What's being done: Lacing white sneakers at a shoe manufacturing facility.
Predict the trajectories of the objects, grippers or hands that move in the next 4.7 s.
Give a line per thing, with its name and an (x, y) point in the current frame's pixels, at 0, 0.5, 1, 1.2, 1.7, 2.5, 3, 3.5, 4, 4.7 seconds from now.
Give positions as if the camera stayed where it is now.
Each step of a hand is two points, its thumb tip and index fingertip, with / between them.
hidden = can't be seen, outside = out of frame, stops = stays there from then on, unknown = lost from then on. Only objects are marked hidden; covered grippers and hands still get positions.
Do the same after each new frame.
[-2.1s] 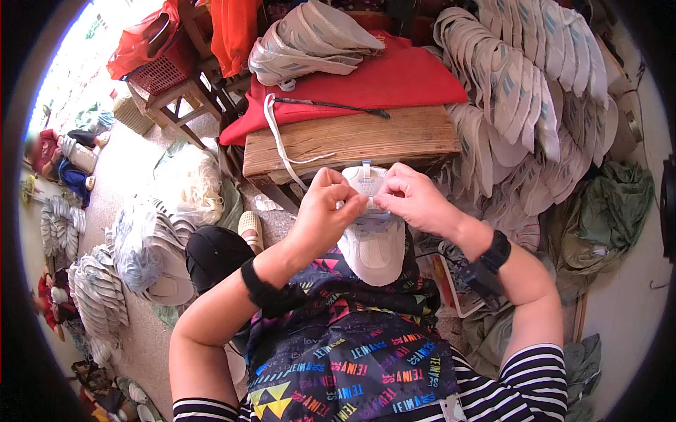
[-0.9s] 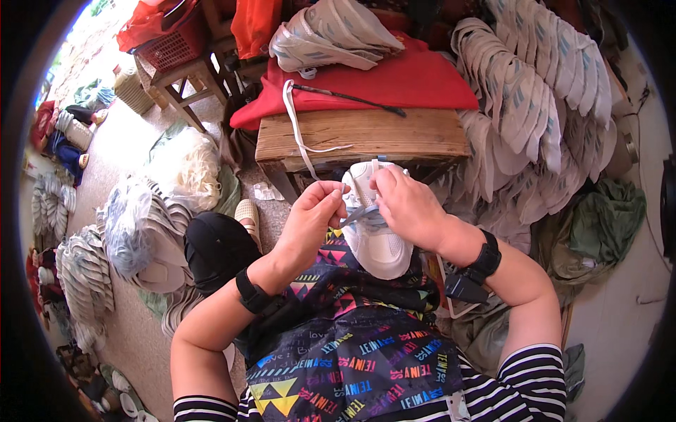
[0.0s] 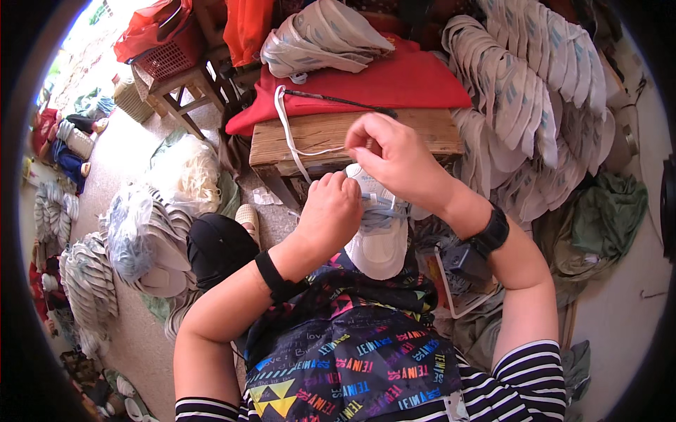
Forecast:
left hand: (354, 199)/(353, 194) (358, 203)/(356, 197) (363, 201)/(359, 196) (368, 203)/(367, 196) (369, 200)/(367, 198) (358, 200)/(355, 193) (252, 165)/(246, 160) (334, 230)/(338, 220) (345, 223)/(344, 218) (331, 188)/(328, 184)
right hand: (358, 148)/(359, 141) (391, 198)/(397, 190) (391, 198)/(395, 188) (393, 207)/(395, 198) (387, 203)/(393, 195) (393, 200)/(398, 186) (488, 186)/(494, 185) (391, 203)/(395, 194) (461, 190)/(467, 188) (405, 223)/(409, 219)

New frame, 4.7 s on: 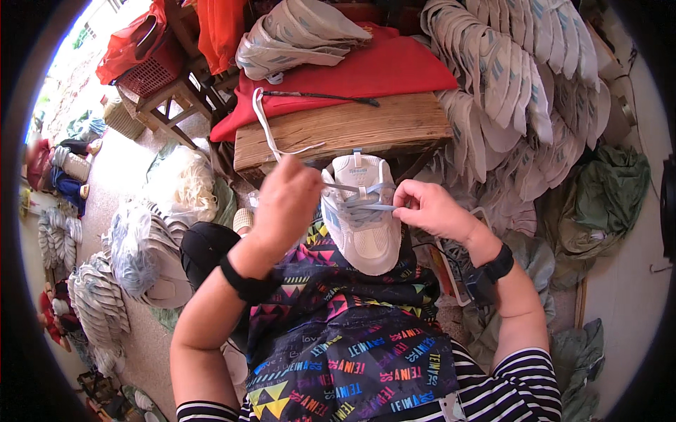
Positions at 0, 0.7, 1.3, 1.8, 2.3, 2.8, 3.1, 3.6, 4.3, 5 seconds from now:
left hand: (316, 185)/(313, 181) (206, 191)/(203, 191) (215, 198)/(220, 197) (163, 204)/(163, 193) (314, 190)/(322, 190) (331, 203)/(332, 214) (336, 203)/(335, 217) (332, 198)/(336, 184) (341, 193)/(337, 193) (357, 150)/(375, 155)
right hand: (397, 214)/(401, 209) (389, 196)/(391, 189) (460, 165)/(455, 163) (481, 191)/(478, 183) (391, 191)/(389, 195) (393, 195)/(396, 198) (389, 192)/(394, 195) (388, 185)/(384, 175) (377, 197)/(381, 195) (364, 82)/(349, 124)

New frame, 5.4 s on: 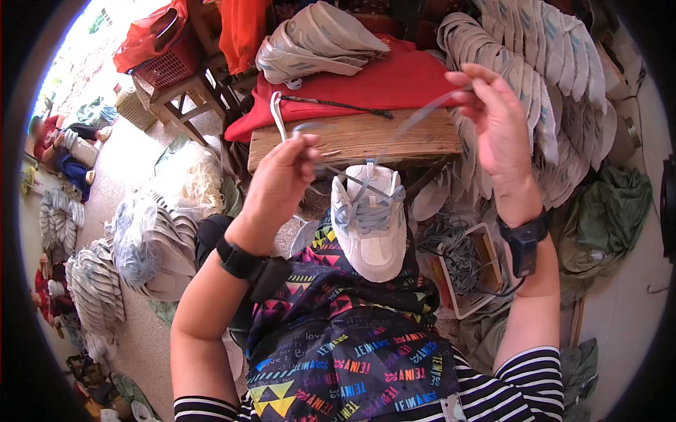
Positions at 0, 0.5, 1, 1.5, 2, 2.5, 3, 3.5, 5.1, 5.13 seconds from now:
left hand: (300, 137)/(315, 141) (207, 145)/(217, 144) (210, 141)/(224, 140) (240, 161)/(259, 161) (223, 157)/(237, 152) (328, 188)/(336, 198) (335, 205)/(338, 217) (340, 201)/(333, 209) (316, 138)/(332, 133) (312, 139)/(327, 134)
right hand: (482, 81)/(466, 69) (536, 132)/(536, 122) (431, 174)/(427, 166) (389, 209)/(388, 201) (411, 185)/(409, 179) (400, 204)/(404, 216) (396, 194)/(405, 203) (398, 195)/(401, 190) (390, 139)/(381, 140) (400, 133)/(391, 134)

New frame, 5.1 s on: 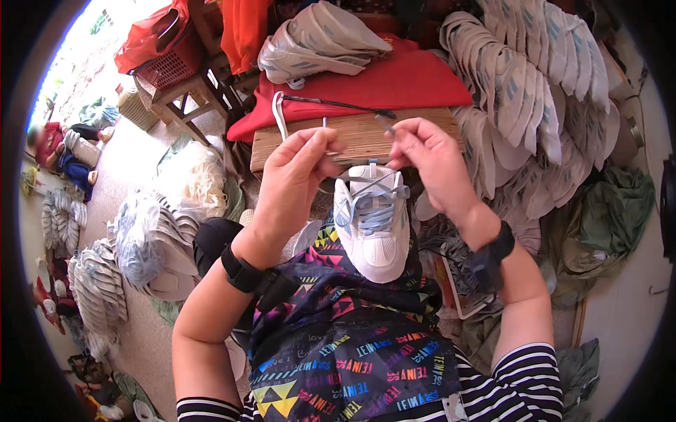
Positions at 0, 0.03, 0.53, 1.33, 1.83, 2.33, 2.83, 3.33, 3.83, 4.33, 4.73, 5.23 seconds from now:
white sneaker upper with blue stripes: (307, 234) (307, 234) (307, 234) (307, 234) (307, 234) (307, 234) (307, 234) (307, 234) (300, 242) (238, 223) (251, 280) (384, 229)
left hand: (320, 137)/(336, 132) (316, 139)/(331, 133) (299, 172)/(307, 166) (335, 200)/(332, 199) (339, 194)/(343, 179) (353, 192)/(349, 188) (315, 195)/(316, 199) (313, 257)/(314, 252) (298, 265)/(295, 266) (242, 201)/(237, 214) (219, 193)/(224, 220) (335, 192)/(332, 209)
right hand: (395, 139)/(385, 139) (404, 133)/(396, 133) (418, 173)/(417, 175) (404, 188)/(407, 185) (402, 186)/(398, 172) (395, 192)/(397, 185) (396, 157)/(393, 160) (443, 213)/(442, 214) (443, 224)/(441, 224) (365, 223)/(360, 209) (318, 273)/(310, 217) (419, 159)/(405, 163)

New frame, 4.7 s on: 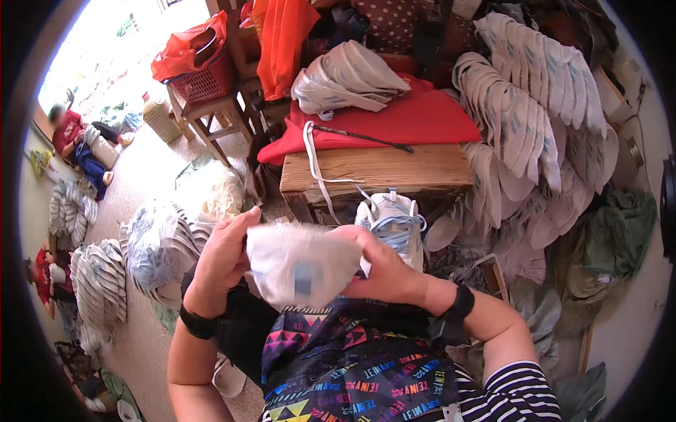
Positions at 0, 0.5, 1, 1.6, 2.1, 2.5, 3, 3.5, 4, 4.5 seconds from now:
white sneaker upper with blue stripes: (301, 266) (402, 241) (396, 248) (392, 248) (393, 244) (387, 241) (390, 243) (387, 243) (381, 244) (387, 246)
light blue shoelace: hidden hidden hidden hidden hidden hidden hidden hidden (461, 274) (457, 246)
left hand: (250, 206)/(252, 231) (356, 215)/(352, 231) (355, 219)/(348, 213) (375, 211)/(368, 187) (363, 208)/(356, 185) (361, 209)/(354, 186) (363, 213)/(356, 189) (363, 214)/(356, 190) (357, 214)/(350, 190) (402, 252)/(415, 211)
right hand: (338, 287)/(335, 234) (431, 188)/(417, 193) (427, 211)/(423, 205) (427, 215)/(416, 218) (465, 279)/(462, 280) (462, 271)/(461, 276) (477, 272)/(473, 271) (478, 271)/(474, 270) (466, 266)/(466, 267) (462, 248)/(460, 248)

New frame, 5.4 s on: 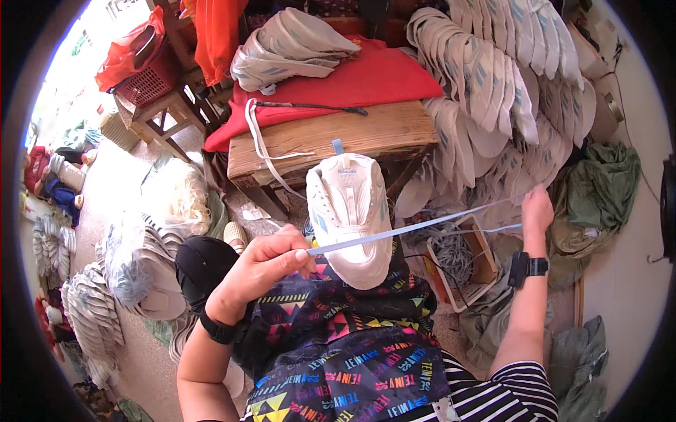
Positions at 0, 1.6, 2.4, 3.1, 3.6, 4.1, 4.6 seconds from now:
light blue shoelace: (412, 227) (381, 224) (376, 221) (352, 223) (359, 224) (352, 228) (347, 224)
left hand: (309, 255)/(313, 269) (351, 251)/(345, 221) (349, 245)/(343, 217) (298, 263)/(304, 256) (115, 320)/(120, 326) (104, 300)/(109, 297) (264, 207)/(274, 199)
right hand: (532, 191)/(535, 192) (371, 222)/(378, 218) (366, 221)/(371, 215) (380, 229)/(385, 220) (441, 253)/(436, 253) (514, 290)/(514, 288) (427, 218)/(423, 209)

